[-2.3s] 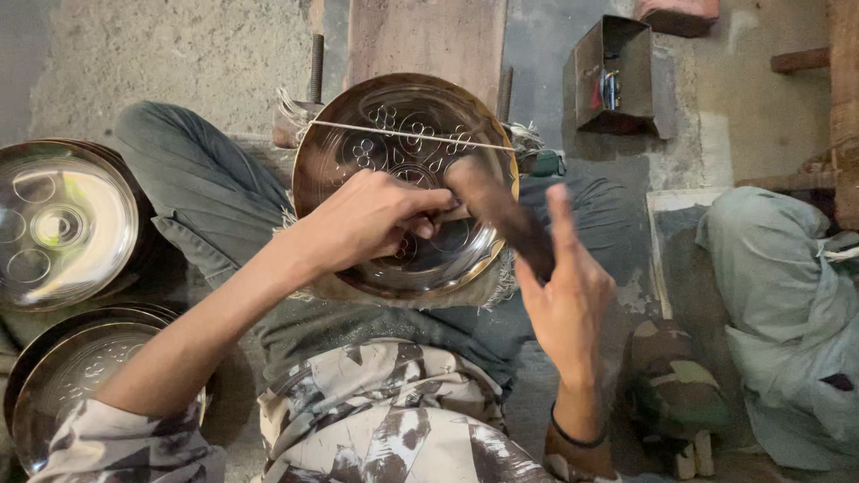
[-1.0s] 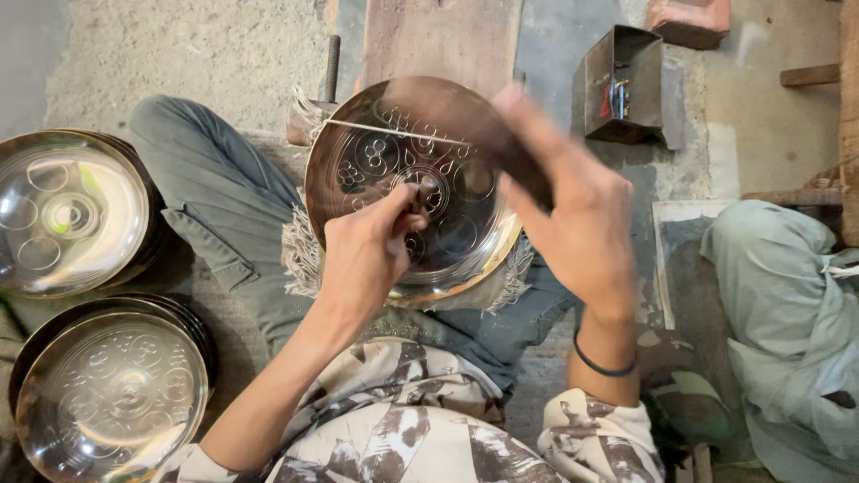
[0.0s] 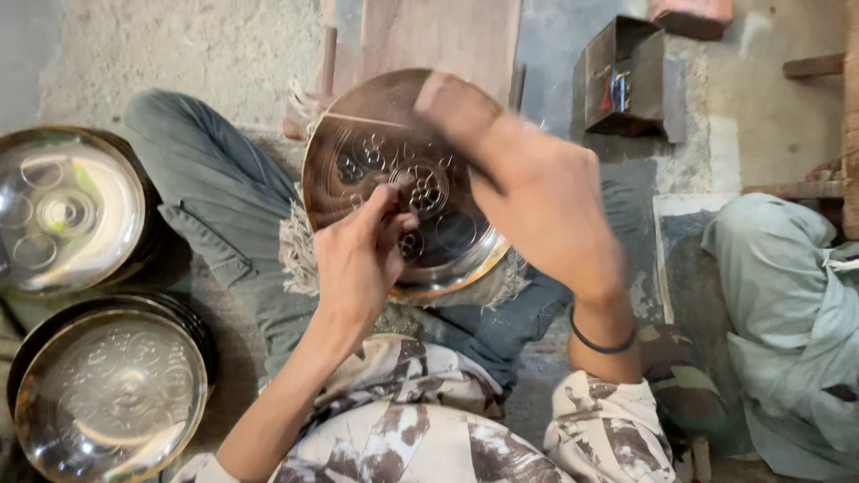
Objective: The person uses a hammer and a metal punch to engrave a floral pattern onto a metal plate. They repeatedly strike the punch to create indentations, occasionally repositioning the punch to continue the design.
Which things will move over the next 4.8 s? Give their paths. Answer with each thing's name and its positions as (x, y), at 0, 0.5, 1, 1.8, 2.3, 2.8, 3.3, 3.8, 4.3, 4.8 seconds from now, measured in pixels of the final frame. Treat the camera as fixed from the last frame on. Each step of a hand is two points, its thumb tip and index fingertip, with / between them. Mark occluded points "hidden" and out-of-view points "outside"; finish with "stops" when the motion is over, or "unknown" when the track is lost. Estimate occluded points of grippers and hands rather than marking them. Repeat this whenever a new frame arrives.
wooden mallet stick: (450, 131) (494, 143) (554, 174) (581, 143) (600, 156) (591, 199) (607, 134) (585, 107) (562, 123) (571, 161)
metal punch: (401, 192) (382, 222) (364, 224) (318, 122) (349, 163) (454, 184) (458, 185) (451, 187) (449, 194) (454, 188)
left hand: (391, 227)/(399, 195) (392, 217)/(392, 205) (380, 220)/(386, 198) (312, 144)/(322, 114) (348, 184)/(374, 160) (429, 212)/(449, 189) (427, 213)/(446, 187) (410, 221)/(443, 187) (422, 228)/(439, 196) (424, 220)/(453, 187)
right hand: (468, 169)/(434, 96) (503, 186)/(529, 145) (516, 209)/(546, 212) (527, 194)/(553, 165) (543, 195)/(573, 165) (541, 219)/(556, 217) (555, 176)/(593, 147) (528, 178)/(557, 121) (527, 160)/(580, 90) (531, 240)/(606, 176)

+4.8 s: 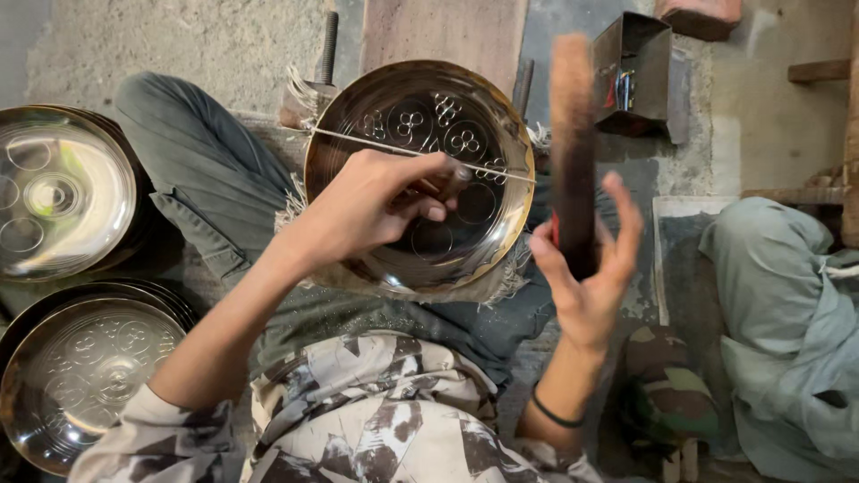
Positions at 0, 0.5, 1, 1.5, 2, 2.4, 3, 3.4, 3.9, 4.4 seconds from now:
wooden mallet stick: (573, 158) (606, 192) (624, 176) (553, 147) (425, 126) (395, 146) (379, 137) (392, 112) (395, 93) (479, 109)
metal punch: (454, 182) (474, 210) (475, 213) (457, 193) (421, 178) (383, 189) (375, 184) (385, 177) (385, 175) (414, 171)
left hand: (423, 214)/(453, 182) (435, 217)/(478, 199) (424, 219)/(481, 201) (402, 218)/(452, 185) (391, 209)/(416, 176) (376, 219)/(390, 177) (388, 201)/(386, 175) (396, 198)/(384, 171) (390, 198)/(387, 170) (385, 206)/(409, 183)
right hand: (529, 237)/(607, 175) (529, 254)/(612, 212) (536, 244)/(604, 195) (532, 222)/(584, 162) (484, 174)/(447, 96) (464, 170)/(407, 107) (459, 190)/(410, 112) (456, 172)/(456, 77) (467, 170)/(429, 83) (498, 196)/(491, 119)

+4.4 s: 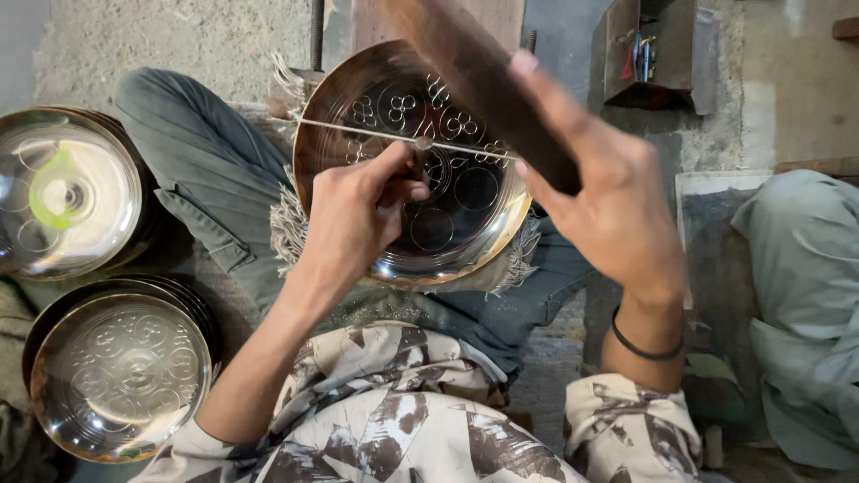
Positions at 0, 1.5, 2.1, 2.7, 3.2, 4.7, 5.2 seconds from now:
wooden mallet stick: (483, 87) (536, 135) (470, 149) (568, 164) (575, 154) (403, 131) (444, 139)
metal punch: (420, 156) (442, 166) (448, 181) (434, 188) (452, 198) (380, 197) (402, 189)
left hand: (392, 193)/(415, 169) (436, 203)/(452, 163) (427, 203)/(444, 171) (407, 221)/(434, 185) (404, 232)/(446, 194) (390, 230)/(380, 215) (401, 221)/(395, 203)
right hand: (507, 179)/(495, 97) (531, 215)/(576, 139) (523, 185)/(544, 133) (540, 238)/(586, 191) (553, 214)/(620, 162) (501, 191)/(429, 105) (492, 179)/(482, 85)

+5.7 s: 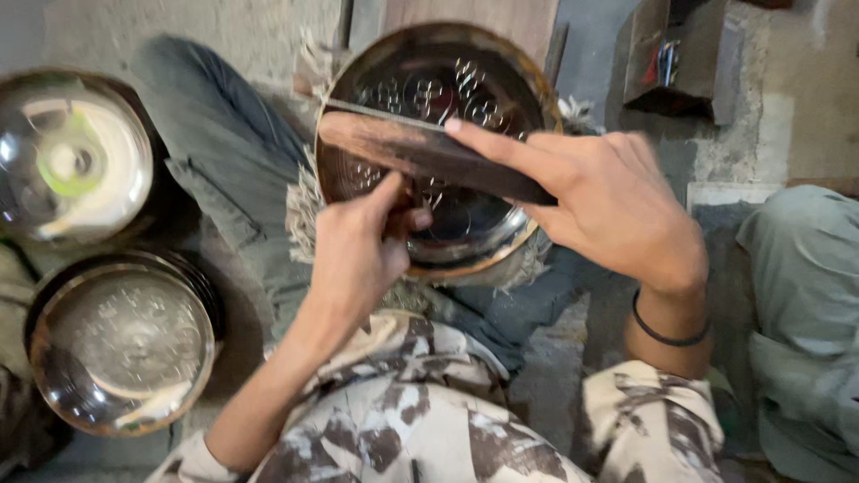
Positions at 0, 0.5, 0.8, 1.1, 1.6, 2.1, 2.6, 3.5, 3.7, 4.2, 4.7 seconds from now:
wooden mallet stick: (436, 157) (469, 165) (565, 179) (568, 217) (517, 240) (555, 115) (418, 150) (582, 179) (544, 223) (579, 234) (559, 233)
metal punch: (408, 195) (433, 196) (473, 213) (480, 234) (469, 232) (413, 187) (408, 193) (485, 223) (490, 237) (491, 242) (483, 234)
left hand: (411, 208)/(407, 188) (411, 226)/(441, 188) (429, 237)/(471, 206) (425, 245)/(471, 232) (424, 239)/(468, 226) (416, 216)/(415, 185) (415, 214)/(410, 192) (431, 241)/(487, 210) (442, 247)/(491, 229) (444, 248)/(480, 239) (438, 241)/(477, 228)
right hand: (496, 176)/(455, 104) (521, 193)/(522, 120) (534, 246)/(580, 181) (528, 272)/(590, 222) (508, 285)/(556, 240) (520, 197)/(580, 139) (504, 182)/(448, 102) (552, 246)/(605, 189) (548, 261)/(598, 211) (540, 279)/(603, 245) (539, 273)/(586, 226)

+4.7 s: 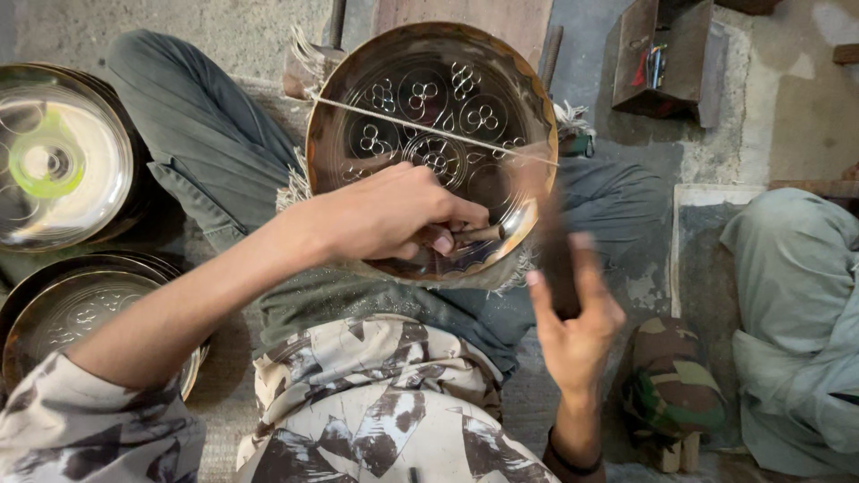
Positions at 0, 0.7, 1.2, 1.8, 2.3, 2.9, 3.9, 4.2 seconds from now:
wooden mallet stick: (550, 235) (528, 191) (494, 81) (454, 128) (569, 199) (544, 217) (560, 244) (525, 253)
metal punch: (475, 236) (424, 186) (403, 180) (431, 189) (476, 219) (468, 207) (478, 246) (479, 243)
left hand: (430, 244)/(469, 230) (405, 217)/(425, 175) (399, 217)/(402, 183) (412, 220)/(432, 189) (418, 237)/(477, 200) (413, 230)/(453, 202) (442, 244)/(493, 238) (438, 237)/(499, 227)
right hand: (531, 275)/(577, 228) (518, 253)/(563, 192) (499, 145)/(542, 72) (502, 181)/(489, 87) (546, 255)/(607, 204) (552, 256)/(597, 204) (523, 288)/(584, 253) (522, 289)/(580, 254)

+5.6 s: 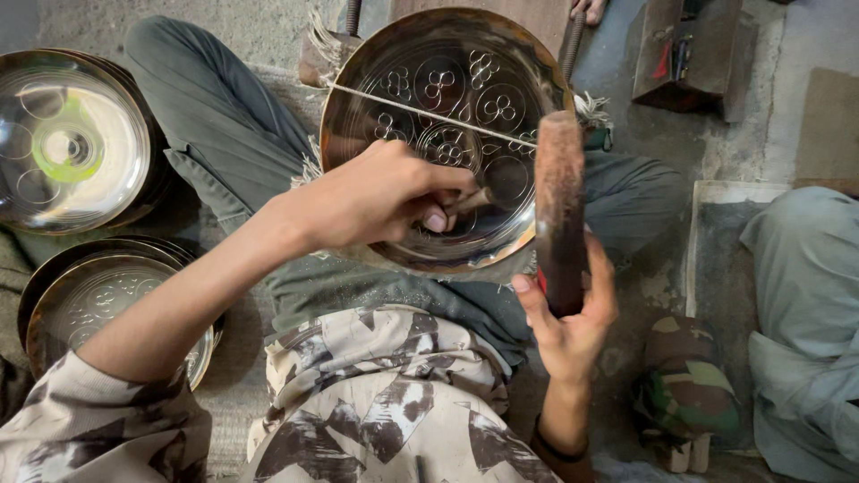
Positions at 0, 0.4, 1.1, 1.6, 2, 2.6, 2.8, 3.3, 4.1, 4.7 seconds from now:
wooden mallet stick: (560, 212) (539, 216) (621, 103) (466, 153) (452, 148) (463, 76) (443, 65) (384, 111) (581, 124) (580, 222)
metal punch: (468, 203) (471, 209) (431, 176) (426, 182) (386, 181) (383, 174) (382, 174) (388, 172) (398, 141) (482, 214)
left hand: (427, 218)/(459, 197) (436, 223)/(467, 207) (421, 203)/(420, 180) (407, 205)/(416, 183) (398, 201)/(389, 187) (398, 201)/(382, 174) (398, 202)/(382, 189) (402, 198)/(388, 187) (410, 187)/(410, 150) (444, 224)/(486, 210)
right hand: (521, 279)/(576, 226) (534, 259)/(588, 228) (565, 184)/(658, 102) (499, 198)/(508, 121) (511, 169)/(485, 89) (502, 156)/(518, 44) (494, 137)/(496, 30) (495, 169)/(417, 96) (548, 212)/(607, 135) (529, 276)/(581, 236)

